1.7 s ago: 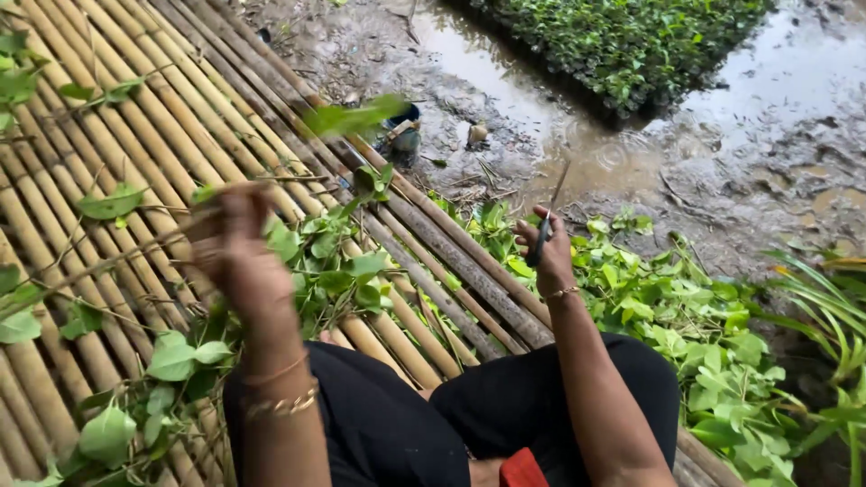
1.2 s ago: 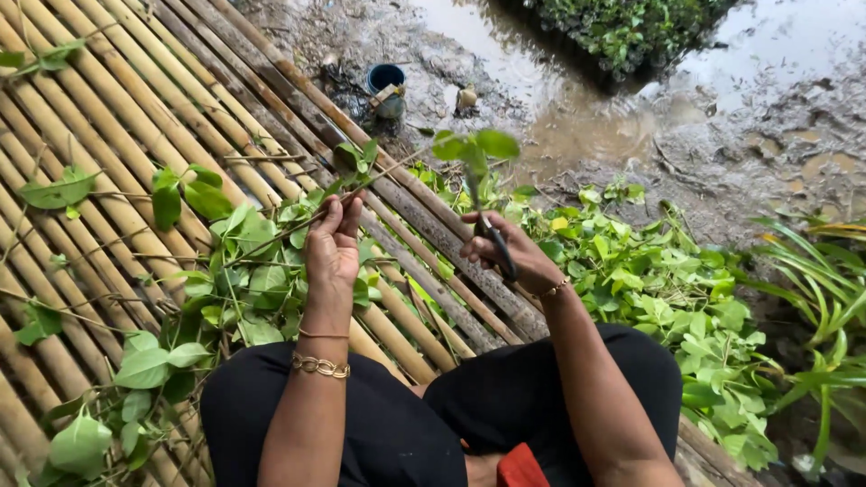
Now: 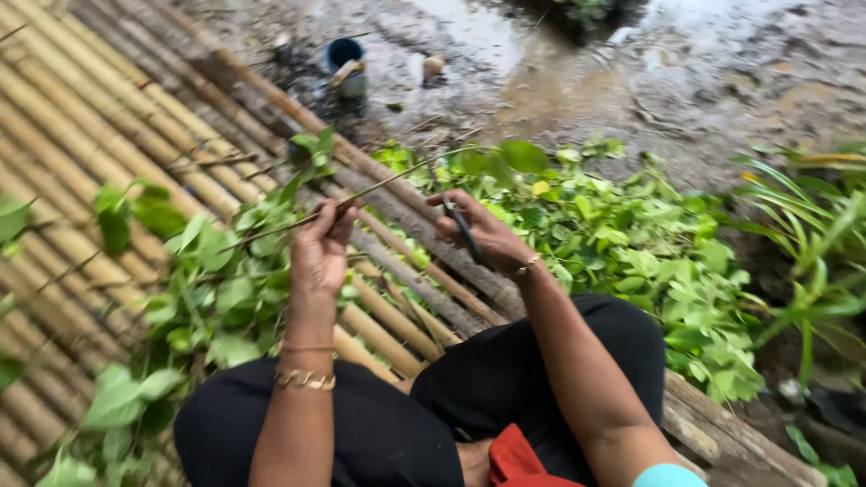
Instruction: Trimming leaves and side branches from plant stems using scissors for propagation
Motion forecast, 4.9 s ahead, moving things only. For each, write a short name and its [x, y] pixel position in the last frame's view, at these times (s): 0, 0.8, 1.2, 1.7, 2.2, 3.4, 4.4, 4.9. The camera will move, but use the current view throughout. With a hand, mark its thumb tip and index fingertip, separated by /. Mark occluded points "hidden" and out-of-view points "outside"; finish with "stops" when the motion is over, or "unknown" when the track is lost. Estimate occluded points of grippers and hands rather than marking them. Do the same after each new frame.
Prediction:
black-handled scissors: [457, 219] [521, 165] [531, 161] [543, 161] [458, 219] [462, 192] [485, 205] [443, 217]
long thin stem with leafy tip: [355, 198] [406, 171] [422, 159] [433, 163] [415, 156] [423, 214] hidden hidden
short green stem with pale leaves: hidden hidden hidden hidden hidden hidden [267, 189] [356, 193]
left hand: [325, 210]/[328, 206] [316, 202]/[318, 200] [307, 200]/[311, 199] [316, 202]/[317, 202] [317, 205]/[318, 206] [401, 208]/[403, 204] [279, 233]/[258, 214] [361, 224]/[360, 200]
right hand: [436, 223]/[430, 201] [505, 165]/[499, 160] [521, 161]/[513, 157] [534, 158]/[529, 155] [452, 233]/[441, 210] [444, 224]/[451, 192] [454, 195]/[475, 169] [425, 227]/[425, 214]

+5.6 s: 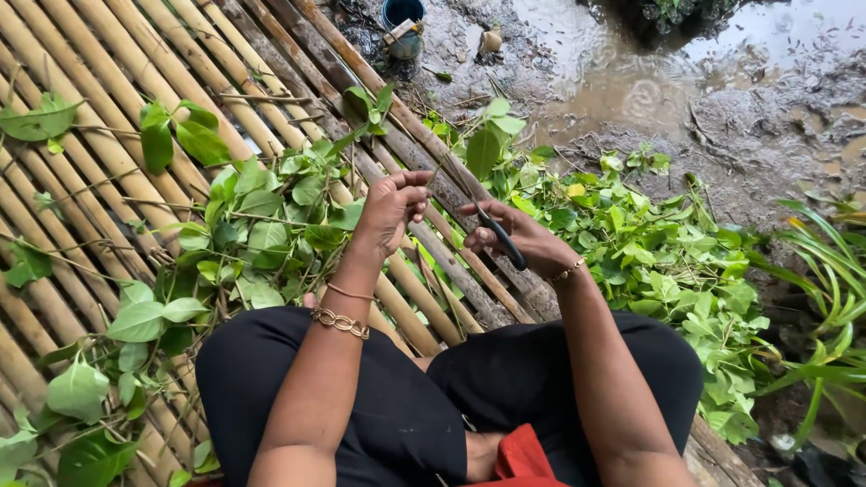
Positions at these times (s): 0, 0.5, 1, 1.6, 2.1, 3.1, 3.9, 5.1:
black-handled scissors: [484, 216] [493, 207] [487, 227] [498, 210] [505, 206] [511, 205] [551, 163] [557, 169]
short green stem with pale leaves: [449, 156] [464, 157] [450, 150] [473, 153] [475, 158] [471, 164] [479, 201] hidden
left hand: [427, 187]/[430, 175] [432, 189]/[436, 174] [425, 183]/[428, 176] [432, 187]/[438, 181] [433, 189]/[439, 181] [430, 191]/[435, 182] [467, 206]/[474, 196] [359, 189]/[364, 162]
right hand: [474, 233]/[465, 213] [482, 225]/[473, 203] [473, 244]/[465, 221] [479, 227]/[478, 200] [483, 220]/[482, 191] [490, 220]/[490, 193] [515, 184]/[531, 158] [517, 178]/[543, 150]

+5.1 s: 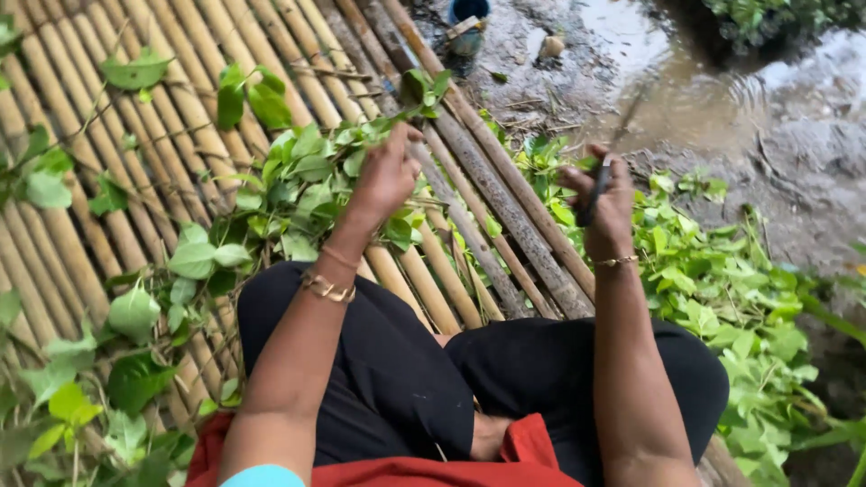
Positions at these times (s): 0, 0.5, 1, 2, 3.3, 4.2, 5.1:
black-handled scissors: [605, 165] [558, 167] [603, 160] [565, 170] [528, 193] [515, 212] [513, 210]
short bare stem: hidden [511, 204] [508, 189] [483, 170] hidden hidden hidden
stem with small leaf cluster: hidden hidden hidden hidden [373, 111] [479, 134] [490, 119]
left hand: [407, 165]/[415, 140] [501, 203]/[507, 178] [466, 174]/[475, 172] [486, 171]/[492, 168] [320, 94]/[314, 89] [440, 122]/[435, 124] [471, 162]/[480, 158]
right hand: [564, 170]/[593, 146] [524, 195]/[541, 162] [561, 177]/[587, 149] [525, 192]/[541, 162] [507, 218]/[508, 187] [502, 230]/[490, 193] [494, 233]/[491, 191]

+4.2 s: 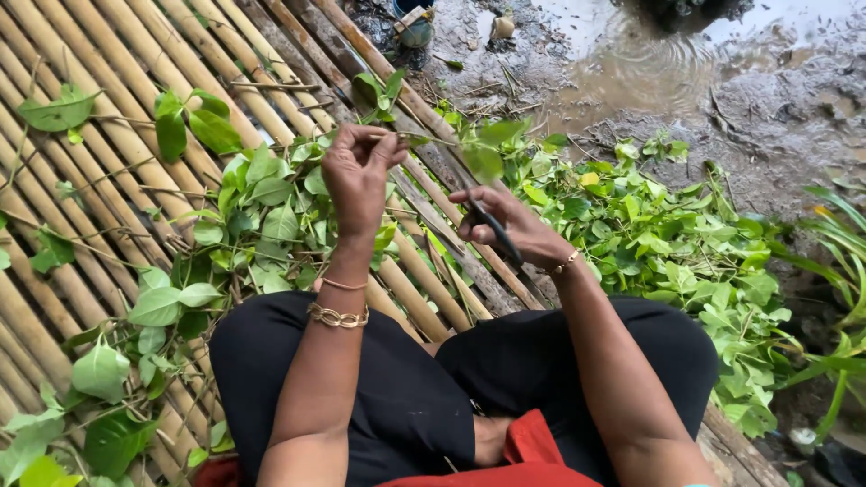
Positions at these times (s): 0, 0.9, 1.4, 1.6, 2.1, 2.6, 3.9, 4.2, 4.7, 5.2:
black-handled scissors: [480, 212] [478, 211] [485, 206] [488, 210] [521, 173] [490, 213] [601, 139] [559, 153] [518, 150] [530, 156]
stem with small leaf cluster: [433, 139] [443, 120] [461, 127] [453, 122] [401, 177] [424, 200] hidden hidden hidden hidden
branched stem with dark and light leaves: hidden hidden hidden hidden hidden hidden hidden hidden [247, 179] [424, 199]
left hand: [391, 132]/[387, 134] [431, 167]/[438, 162] [451, 174]/[460, 167] [449, 163]/[455, 160] [398, 141]/[403, 128] [441, 166]/[417, 132] [320, 185]/[314, 171] [325, 194]/[316, 186] [223, 215]/[231, 173] [372, 197]/[406, 169]
right hand: [470, 234]/[454, 196] [462, 237]/[455, 193] [462, 230]/[460, 183] [466, 230]/[459, 189] [549, 206]/[488, 172] [479, 237]/[459, 197] [564, 153]/[598, 124] [522, 163]/[556, 130] [500, 182]/[525, 146] [499, 185]/[508, 148]

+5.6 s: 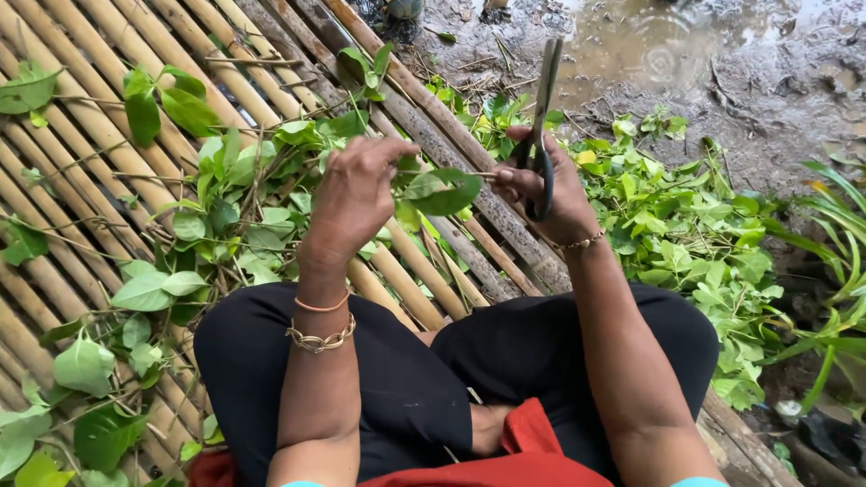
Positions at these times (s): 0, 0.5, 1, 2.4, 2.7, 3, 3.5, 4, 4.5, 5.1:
black-handled scissors: [539, 135] [538, 141] [496, 179] [523, 172] [593, 120] [571, 132] [513, 149] [509, 154] [495, 177] [499, 175]
branched stem with dark and light leaves: [433, 172] [422, 127] [370, 119] [461, 147] hidden hidden hidden hidden hidden hidden
green stem with large oval leaf: hidden hidden hidden hidden hidden [435, 137] [387, 119] [342, 179] [331, 105] [361, 110]
left hand: [383, 167]/[417, 145] [460, 151]/[452, 148] [386, 118]/[383, 115] [463, 164]/[464, 155] [421, 192]/[435, 181] [420, 140]/[429, 139] [398, 138]/[396, 138] [337, 188]/[340, 202] [339, 100]/[332, 107] [368, 112]/[365, 115]
right hand: [506, 174]/[517, 130] [494, 180]/[514, 126] [498, 182]/[469, 166] [497, 169]/[511, 133] [553, 135]/[586, 107] [531, 142]/[563, 113] [483, 182]/[491, 145] [483, 180]/[486, 155] [508, 188]/[470, 171] [510, 178]/[475, 171]

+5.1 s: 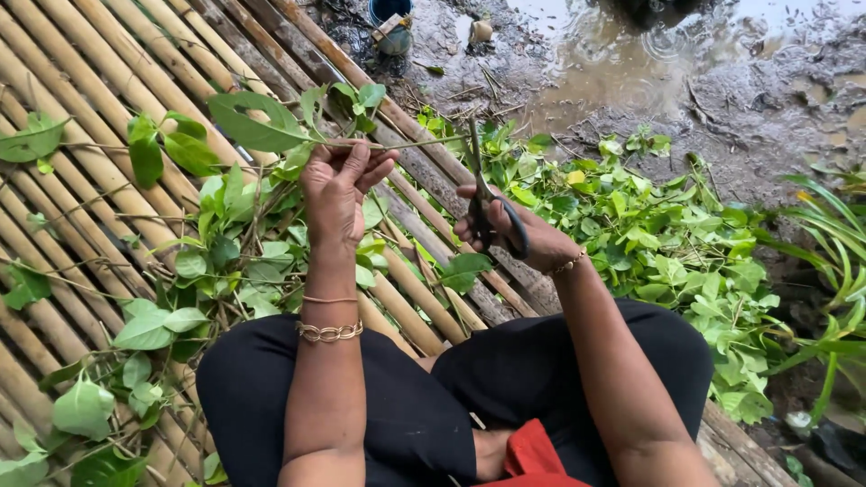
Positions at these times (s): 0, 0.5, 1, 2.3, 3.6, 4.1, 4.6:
black-handled scissors: [486, 196] [486, 192] [501, 174] [550, 161] [503, 175] [520, 161] [472, 196]
green stem with large oval leaf: [352, 142] [359, 143] [412, 133] hidden hidden hidden hidden
long bare brown stem: hidden hidden hidden [171, 179] [389, 163] [375, 148] [371, 140]
left hand: [358, 144]/[356, 146] [368, 142]/[366, 144] [442, 169]/[435, 161] [166, 134]/[162, 136] [341, 145]/[340, 123] [356, 147]/[359, 143] [358, 146]/[356, 139]
right hand: [494, 200]/[463, 193] [496, 193]/[464, 191] [471, 205]/[485, 167] [512, 173]/[544, 143] [480, 211]/[483, 170] [491, 178]/[501, 152] [473, 213]/[456, 199]

